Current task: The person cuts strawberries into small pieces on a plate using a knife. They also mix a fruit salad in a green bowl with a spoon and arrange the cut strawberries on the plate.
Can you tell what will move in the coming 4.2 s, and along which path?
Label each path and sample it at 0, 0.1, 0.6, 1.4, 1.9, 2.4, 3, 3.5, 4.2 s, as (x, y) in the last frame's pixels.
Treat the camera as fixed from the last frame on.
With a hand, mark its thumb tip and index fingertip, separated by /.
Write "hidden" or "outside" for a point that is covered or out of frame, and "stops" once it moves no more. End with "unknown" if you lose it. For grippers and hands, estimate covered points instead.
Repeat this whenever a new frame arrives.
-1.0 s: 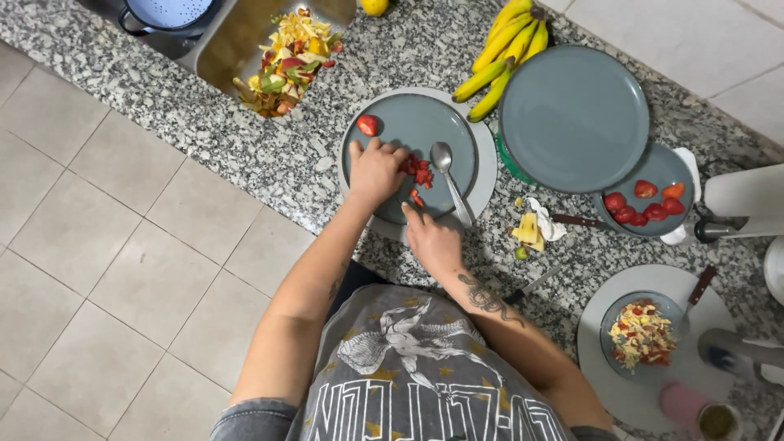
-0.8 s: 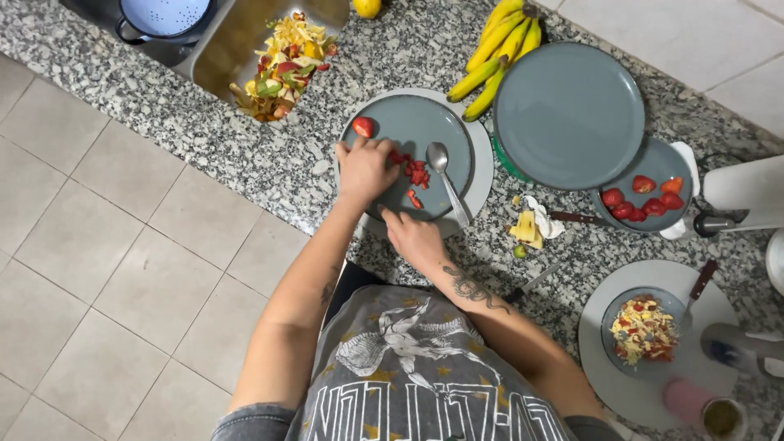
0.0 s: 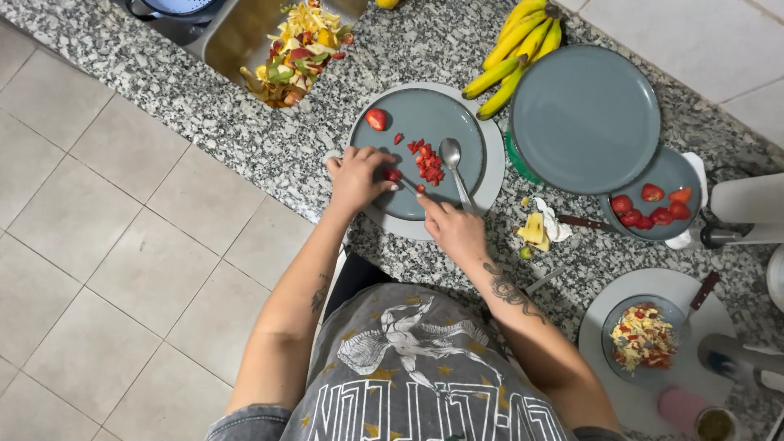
small kitchen knife: (413, 189) (410, 187) (422, 182) (401, 174) (405, 182) (398, 175) (398, 176) (410, 181) (391, 172)
left hand: (392, 188)/(393, 162) (390, 189)/(393, 168) (398, 185)/(395, 164) (396, 179)/(389, 168) (390, 177)/(385, 164) (389, 177)/(383, 166) stops
right hand: (431, 215)/(420, 200) (430, 212)/(417, 198) (437, 216)/(430, 198) (412, 208)/(405, 183) (418, 212)/(412, 190) (408, 206)/(402, 182) (407, 207)/(402, 183) (424, 218)/(419, 196) (401, 200)/(394, 180)

